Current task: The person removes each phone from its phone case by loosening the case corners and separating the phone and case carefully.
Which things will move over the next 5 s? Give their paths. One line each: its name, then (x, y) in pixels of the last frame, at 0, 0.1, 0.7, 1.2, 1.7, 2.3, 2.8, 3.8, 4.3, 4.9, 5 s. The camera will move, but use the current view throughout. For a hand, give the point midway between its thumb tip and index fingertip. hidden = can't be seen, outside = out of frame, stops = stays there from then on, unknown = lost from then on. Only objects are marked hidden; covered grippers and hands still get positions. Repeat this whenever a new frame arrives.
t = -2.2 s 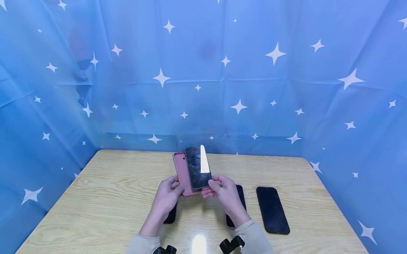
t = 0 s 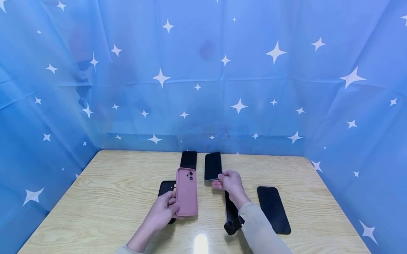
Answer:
pink phone case: (186, 192) (187, 192) (187, 192) (188, 192) (188, 192) (191, 197) (195, 201) stops
left hand: (186, 201) (186, 201) (187, 201) (187, 200) (187, 200) (191, 204) (194, 208) (193, 215) (190, 213) (199, 206) (203, 205)
right hand: (224, 176) (224, 176) (227, 174) (226, 174) (227, 173) (226, 171) (225, 173) (224, 174) (225, 174) (236, 171) (238, 171)

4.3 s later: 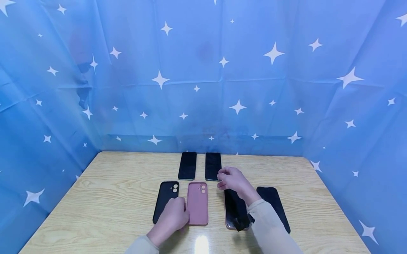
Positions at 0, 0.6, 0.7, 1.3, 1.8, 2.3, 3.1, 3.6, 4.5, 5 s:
black smartphone: (235, 207) (235, 207) (235, 207) (235, 207) (235, 207) (237, 203) (239, 205) (241, 203) (226, 193) (223, 189)
pink phone case: (235, 208) (235, 208) (235, 208) (235, 208) (235, 208) (237, 205) (239, 206) (241, 205) (228, 194) (225, 190)
left hand: (189, 213) (199, 206) (203, 206) (225, 209) (239, 211) (244, 217) (242, 212) (245, 213) (228, 202) (225, 200)
right hand: (224, 174) (235, 172) (237, 172) (249, 173) (251, 174) (251, 175) (255, 174) (258, 172) (250, 172) (243, 171)

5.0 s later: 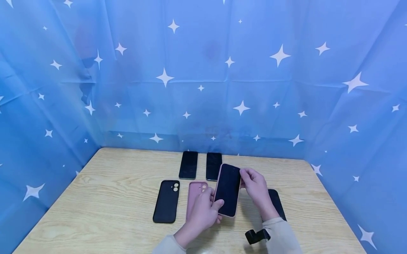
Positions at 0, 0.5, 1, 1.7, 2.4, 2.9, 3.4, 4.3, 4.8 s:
black smartphone: (228, 190) (225, 190) (224, 189) (225, 190) (227, 189) (222, 183) (213, 175) (212, 172) (213, 171)
pink phone case: (227, 190) (225, 191) (224, 190) (225, 191) (226, 190) (222, 184) (213, 175) (212, 173) (213, 172)
left hand: (227, 200) (226, 201) (226, 200) (225, 202) (225, 200) (222, 194) (215, 185) (213, 182) (215, 182)
right hand: (245, 172) (241, 170) (241, 169) (242, 171) (240, 172) (237, 171) (229, 184) (226, 190) (227, 188)

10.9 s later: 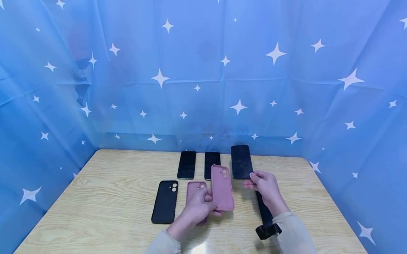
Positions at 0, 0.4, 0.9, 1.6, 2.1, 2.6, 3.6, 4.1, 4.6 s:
pink phone case: (222, 188) (222, 191) (222, 191) (219, 192) (220, 195) (222, 198) (227, 205) stops
left hand: (223, 201) (223, 202) (224, 204) (223, 204) (224, 206) (225, 209) (226, 217) (224, 216) (230, 210)
right hand: (255, 175) (253, 176) (253, 176) (252, 176) (253, 179) (255, 173) (258, 176) (265, 180) (274, 186)

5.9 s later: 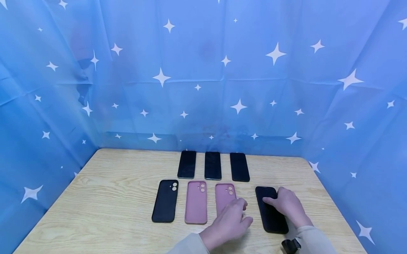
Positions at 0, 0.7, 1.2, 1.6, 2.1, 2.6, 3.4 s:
smartphone in black case: (272, 210) (266, 206) (252, 194) (239, 184) (226, 181) stops
left hand: (254, 213) (249, 206) (237, 196) (234, 192) (230, 191) (229, 194) (228, 195)
right hand: (277, 199) (271, 192) (260, 181) (250, 171) (240, 166) stops

